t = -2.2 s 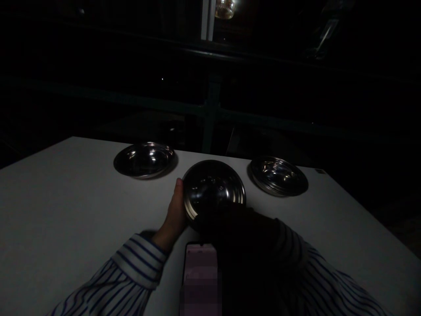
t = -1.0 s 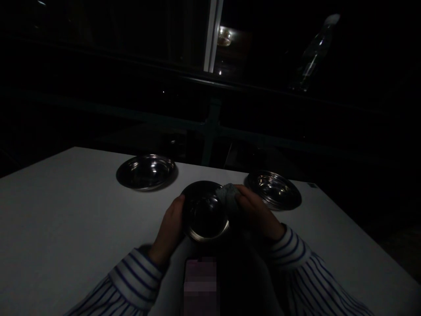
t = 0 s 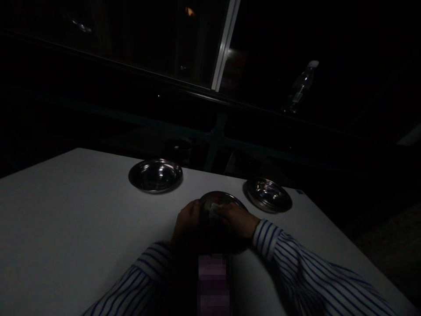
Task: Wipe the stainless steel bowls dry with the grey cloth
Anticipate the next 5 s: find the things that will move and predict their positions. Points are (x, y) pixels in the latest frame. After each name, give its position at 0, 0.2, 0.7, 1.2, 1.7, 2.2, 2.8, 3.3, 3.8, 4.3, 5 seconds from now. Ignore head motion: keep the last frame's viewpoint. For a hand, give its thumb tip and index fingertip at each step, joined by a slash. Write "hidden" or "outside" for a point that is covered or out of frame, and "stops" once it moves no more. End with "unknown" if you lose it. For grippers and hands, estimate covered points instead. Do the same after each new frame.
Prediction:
stainless steel bowl: (223, 222) (223, 221) (224, 220) (222, 219) (222, 219) (221, 217) (221, 216) (220, 215) (221, 215) (219, 213) (218, 213)
grey cloth: (211, 212) (213, 212) (211, 225) (206, 210) (210, 210) (206, 210) (207, 220) (208, 220) (209, 221) (210, 206) (202, 205)
left hand: (200, 203)/(207, 208) (200, 203)/(208, 206) (198, 202)/(206, 203) (200, 202)/(207, 203) (199, 202)/(207, 204) (198, 200)/(205, 202) (199, 200)/(206, 203) (197, 199)/(203, 201) (196, 199)/(202, 201) (198, 199)/(205, 199) (195, 198)/(198, 198)
right hand: (221, 218)/(213, 216) (219, 219)/(211, 214) (212, 238)/(206, 224) (213, 222)/(209, 217) (214, 216)/(210, 211) (211, 219)/(207, 213) (208, 226)/(204, 220) unknown

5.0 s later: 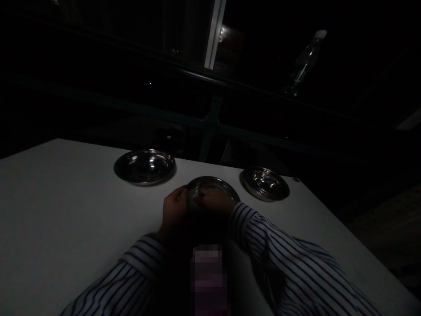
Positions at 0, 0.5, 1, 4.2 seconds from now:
grey cloth: (196, 197) (196, 207) (205, 195) hidden
right hand: (201, 204)/(197, 202) (200, 214)/(194, 212) (208, 200)/(206, 196) unknown

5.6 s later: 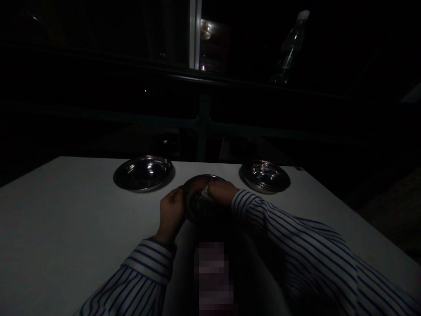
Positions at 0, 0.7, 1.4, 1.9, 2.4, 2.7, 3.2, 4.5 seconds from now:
grey cloth: (206, 195) (194, 194) (203, 196) (201, 204) (198, 200) (197, 199) (191, 205) (196, 206)
right hand: (205, 196)/(205, 194) (201, 195)/(200, 196) (207, 202)/(204, 201) (205, 209)/(202, 206) (204, 204)/(201, 204) (202, 204)/(200, 204) (193, 210)/(191, 210) (207, 218)/(202, 219)

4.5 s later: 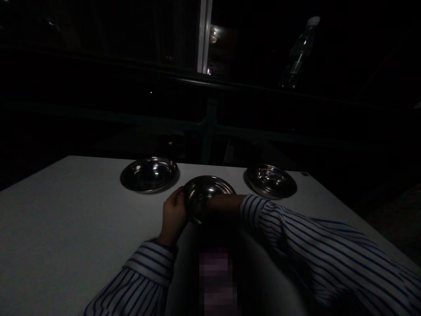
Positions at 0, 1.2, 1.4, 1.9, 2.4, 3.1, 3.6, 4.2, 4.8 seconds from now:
grey cloth: (201, 209) (195, 209) (196, 199) (197, 204) (194, 204) (192, 213) (192, 214) (191, 208) (198, 196)
left hand: (182, 192)/(184, 188) (187, 193)/(191, 191) (187, 194)/(191, 191) (184, 193)/(188, 200) (186, 195)/(189, 194) (181, 196)/(183, 193) (179, 196)/(181, 193) (180, 193)/(182, 197) (185, 196)/(192, 195)
right hand: (212, 221)/(206, 223) (194, 216)/(191, 215) (201, 202)/(197, 203) (204, 205)/(198, 206) (197, 206)/(198, 204) (195, 214)/(192, 214) (195, 216)/(191, 217) (196, 213)/(192, 214) (202, 196)/(199, 195)

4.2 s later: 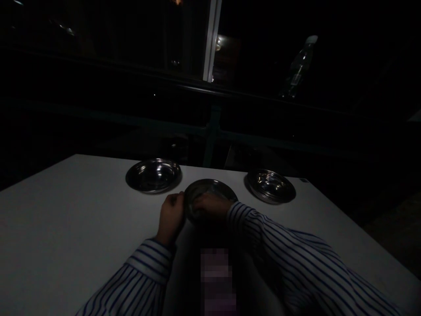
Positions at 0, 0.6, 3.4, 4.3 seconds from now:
grey cloth: (193, 209) (200, 198) (197, 210) (196, 200)
left hand: (184, 193)/(185, 198) (188, 197)/(194, 196) stops
right hand: (199, 214)/(194, 215) (204, 198)/(201, 197) (202, 210)/(197, 211) (203, 203)/(199, 203)

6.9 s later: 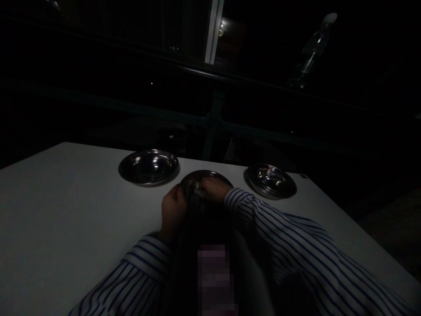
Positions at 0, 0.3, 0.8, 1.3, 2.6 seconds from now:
grey cloth: (197, 193) (196, 195) (192, 193) (193, 201) (200, 200)

